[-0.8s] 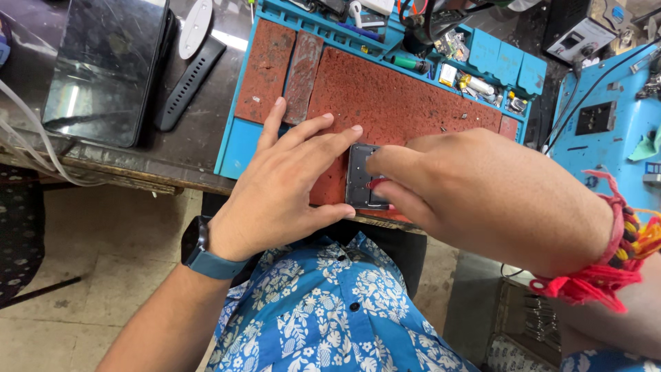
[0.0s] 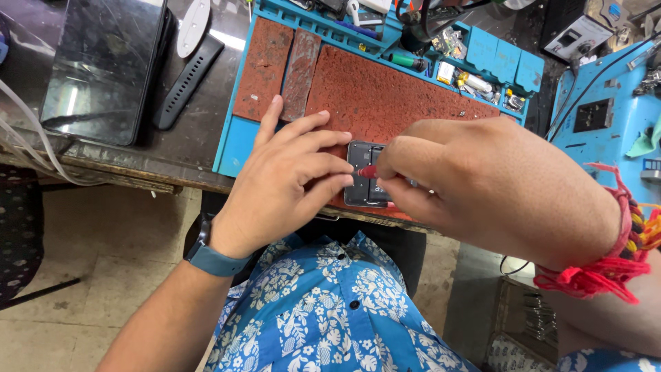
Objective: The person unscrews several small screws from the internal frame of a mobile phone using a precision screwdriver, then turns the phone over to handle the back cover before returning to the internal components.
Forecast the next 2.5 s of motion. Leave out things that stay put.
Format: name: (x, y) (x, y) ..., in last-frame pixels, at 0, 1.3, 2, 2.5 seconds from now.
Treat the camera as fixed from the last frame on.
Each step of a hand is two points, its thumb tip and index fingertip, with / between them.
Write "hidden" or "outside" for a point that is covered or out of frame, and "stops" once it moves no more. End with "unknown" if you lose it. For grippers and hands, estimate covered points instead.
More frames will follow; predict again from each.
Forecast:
red precision screwdriver: (369, 172) (385, 180) stops
left hand: (348, 187)/(347, 171) (343, 183)/(350, 151) (352, 215)/(363, 119) (356, 212)/(365, 128)
right hand: (396, 195)/(400, 180) (400, 198)/(394, 168) (388, 204)/(384, 161) (409, 198)/(412, 184)

